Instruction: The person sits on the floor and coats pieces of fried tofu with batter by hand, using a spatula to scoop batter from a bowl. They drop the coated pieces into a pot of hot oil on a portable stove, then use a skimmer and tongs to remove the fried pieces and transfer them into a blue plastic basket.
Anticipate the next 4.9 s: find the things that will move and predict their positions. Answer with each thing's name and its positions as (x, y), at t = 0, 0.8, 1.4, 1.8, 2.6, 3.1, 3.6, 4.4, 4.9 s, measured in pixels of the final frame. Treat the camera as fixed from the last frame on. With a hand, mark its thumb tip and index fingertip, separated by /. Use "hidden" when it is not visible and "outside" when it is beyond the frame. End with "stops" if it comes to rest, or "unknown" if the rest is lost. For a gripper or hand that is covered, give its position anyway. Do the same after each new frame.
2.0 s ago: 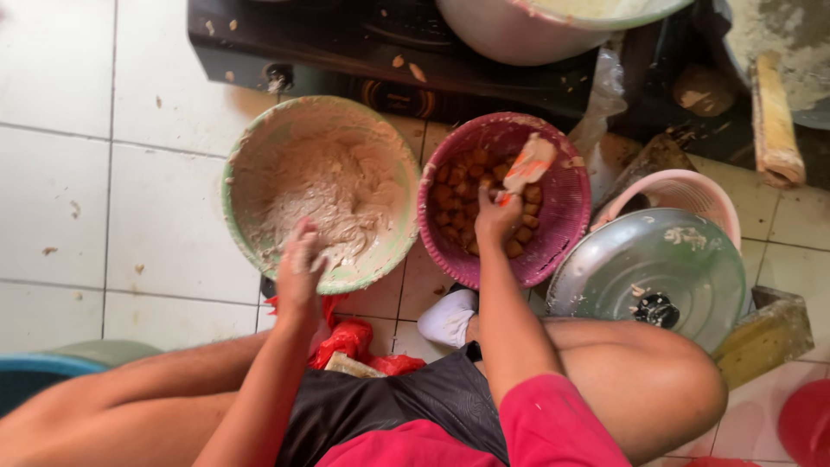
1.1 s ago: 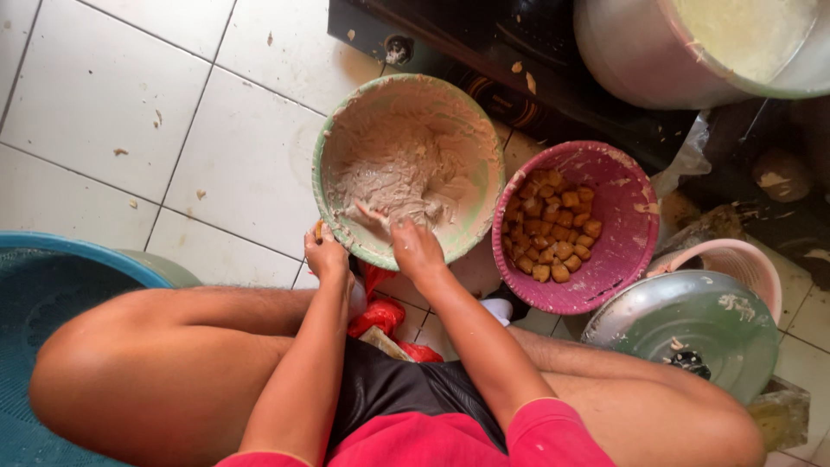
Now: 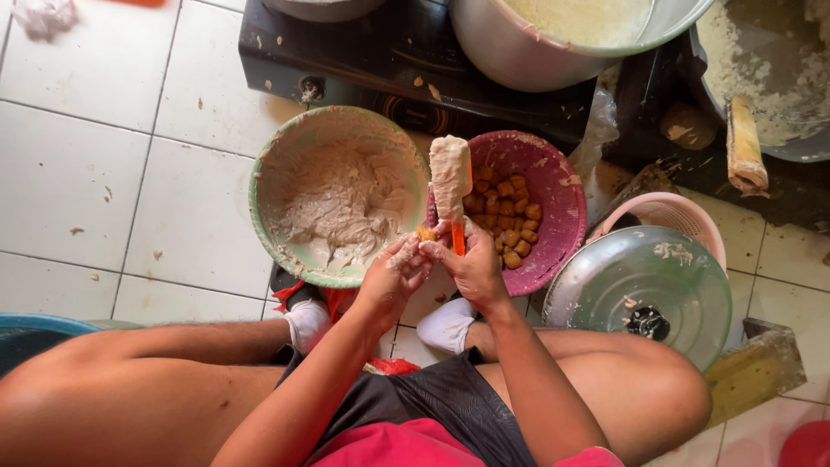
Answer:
orange spatula: (451, 192) (457, 182) (404, 197) (431, 197) (593, 173) (598, 188) (522, 207) (396, 199) (338, 259)
fried tofu piece: (425, 235) (419, 233) (376, 195) (390, 207) (495, 68) hidden hidden hidden hidden
fried tofu piece: hidden hidden hidden hidden hidden hidden hidden (378, 220) (277, 283)
left hand: (411, 242)/(419, 238) (407, 239)/(407, 219) (382, 204)/(377, 183) (387, 231)/(381, 178) (489, 88)/(480, 83) (415, 197)/(403, 160) (361, 277)/(359, 261) (386, 225)/(379, 208) (275, 273)/(273, 277)
right hand: (429, 242)/(434, 235) (428, 232)/(433, 229) (434, 226)/(420, 236) (449, 217)/(448, 209) (570, 213)/(555, 202) (547, 192)/(562, 219) (497, 226)/(510, 230) (382, 238)/(389, 222) (354, 264)/(355, 266)

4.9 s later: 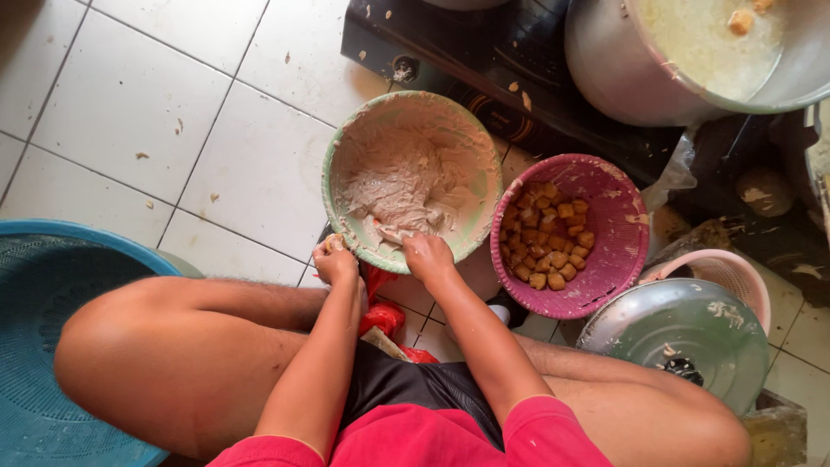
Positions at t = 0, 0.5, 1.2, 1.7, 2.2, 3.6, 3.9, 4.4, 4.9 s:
orange spatula: (394, 235) (378, 217) (546, 191) (531, 199) (534, 199) (751, 250) (600, 229) (565, 225) (420, 197)
fried tofu piece: (332, 244) (314, 248) (514, 235) (483, 202) (508, 201) hidden hidden hidden hidden
left hand: (333, 234)/(329, 237) (318, 235)/(313, 239) (494, 234)/(504, 233) (483, 198)/(483, 201) (503, 226)/(498, 155) (538, 116)/(526, 97) (427, 224)/(429, 226) (443, 280)/(447, 268) (384, 243)/(391, 240)
right hand: (409, 243)/(408, 245) (391, 239)/(384, 240) (531, 235)/(521, 232) (540, 232)/(514, 245) (554, 232)/(544, 228) (677, 250)/(692, 267) (556, 240)/(561, 249) (528, 241)/(538, 248) (417, 244)/(427, 227)

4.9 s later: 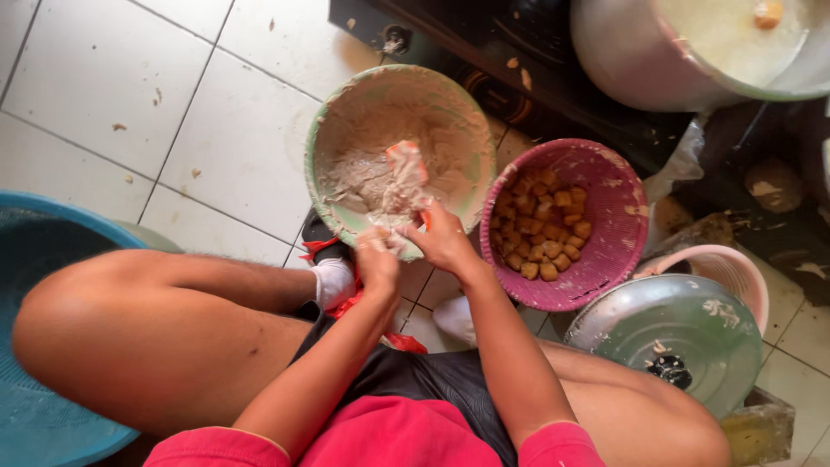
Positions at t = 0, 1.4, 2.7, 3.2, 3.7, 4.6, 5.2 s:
orange spatula: (411, 179) (475, 177) (499, 167) (478, 184) (444, 168) (421, 212) (418, 224)
fried tofu piece: hidden (451, 220) (446, 152) (428, 152) (397, 143) hidden hidden
left hand: (373, 226)/(381, 223) (439, 214)/(443, 218) (438, 187)/(449, 135) (431, 175)/(432, 141) (411, 161)/(400, 128) (440, 50)/(406, 29) (297, 182)/(313, 184)
right hand: (406, 229)/(418, 211) (451, 227)/(455, 213) (524, 206)/(523, 201) (507, 217)/(514, 205) (476, 215)/(468, 213) (432, 236)/(434, 226) (524, 255)/(535, 252)

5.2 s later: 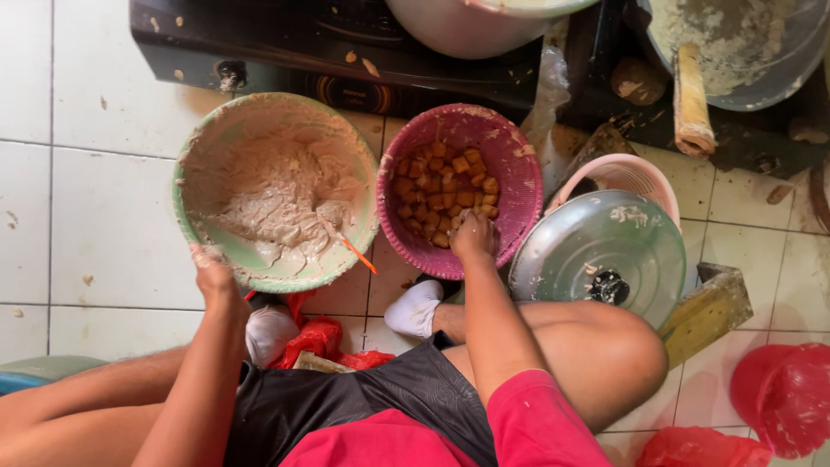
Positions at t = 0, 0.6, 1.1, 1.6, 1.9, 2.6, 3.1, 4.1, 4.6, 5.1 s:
orange spatula: (340, 239) (343, 228) (346, 220) (265, 252) (291, 204) (389, 162) (391, 172) (550, 172) (556, 167) (495, 185)
fried tofu piece: hidden hidden hidden hidden (259, 251) (373, 239) (335, 173) (379, 161) hidden hidden
left hand: (192, 246)/(217, 240) (320, 208)/(333, 204) (236, 264)/(234, 257) (244, 265)/(239, 258) (246, 241)/(244, 227) (363, 234)/(372, 230) (338, 168)/(327, 162) (374, 150)/(364, 132) (346, 111)/(320, 65) (321, 248)/(305, 225)
right hand: (452, 228)/(461, 221) (325, 241)/(329, 227) (355, 245)/(357, 244) (298, 270)/(286, 267) (316, 255)/(318, 240) (376, 216)/(375, 216) (410, 208)/(390, 219) (559, 217)/(529, 235) (509, 190)/(519, 197) (464, 205)/(470, 205)

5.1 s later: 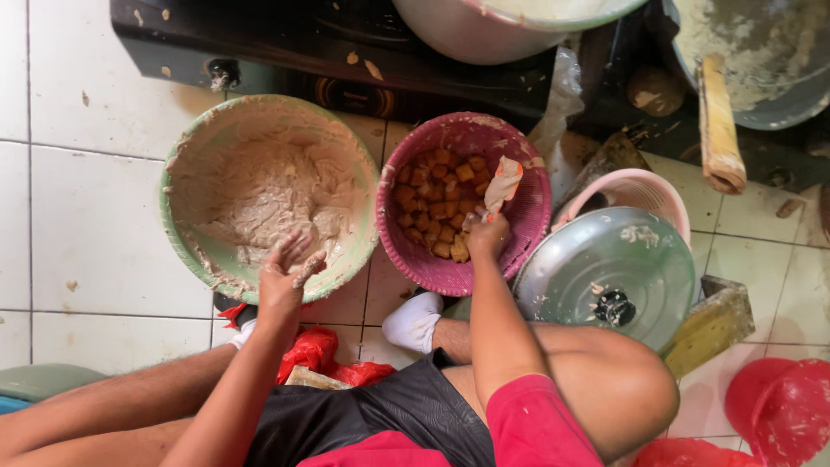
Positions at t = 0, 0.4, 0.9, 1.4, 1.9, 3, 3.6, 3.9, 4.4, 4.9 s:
orange spatula: (499, 189) (500, 173) (297, 213) (282, 281) (257, 257) (279, 237) (275, 259) (290, 250) (332, 252) (341, 257)
fried tofu piece: hidden hidden (238, 256) (226, 288) (262, 255) (292, 193) (284, 210) (254, 194) (320, 216) hidden
left hand: (317, 258)/(301, 231) (348, 253)/(351, 237) (250, 250)/(244, 235) (229, 280)/(230, 283) (267, 251)/(258, 249) (299, 220)/(289, 192) (298, 229)/(286, 192) (247, 205)/(237, 184) (330, 236)/(324, 213) (436, 52)/outside
right hand: (467, 210)/(473, 210) (468, 187)/(477, 201) (339, 230)/(348, 219) (328, 268)/(326, 271) (296, 274)/(305, 257) (351, 230)/(344, 232) (352, 234)/(353, 223) (365, 227)/(364, 223) (346, 237)/(344, 249) (347, 252)/(345, 245)

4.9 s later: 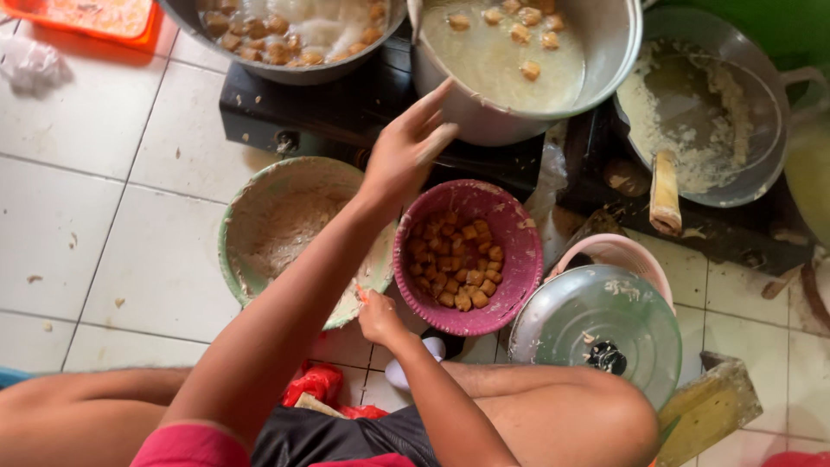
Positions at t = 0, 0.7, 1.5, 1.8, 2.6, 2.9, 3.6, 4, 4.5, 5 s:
orange spatula: (362, 292) (357, 297) (357, 297) (350, 288) (291, 306) (343, 250) (384, 232) (368, 246) (375, 240) (377, 241)
fried tofu piece: hidden (489, 271) (371, 249) (239, 255) (234, 312) (304, 271) (371, 287) (333, 246) (354, 242) (309, 229)
left hand: (451, 132)/(444, 83) (326, 286)/(320, 267) (364, 244)/(372, 231) (241, 254)/(229, 243) (229, 310)/(227, 305) (304, 264)/(302, 263) (366, 276)/(372, 288) (330, 242)/(332, 257) (344, 262)/(315, 212) (317, 235)/(274, 176)
right hand: (363, 300)/(362, 295) (484, 275)/(495, 263) (399, 258)/(392, 257) (365, 329)/(373, 299) (332, 323)/(319, 326) (356, 298)/(357, 291) (383, 273)/(384, 274) (395, 267)/(378, 285) (397, 261)/(394, 255) (406, 261)/(407, 258)

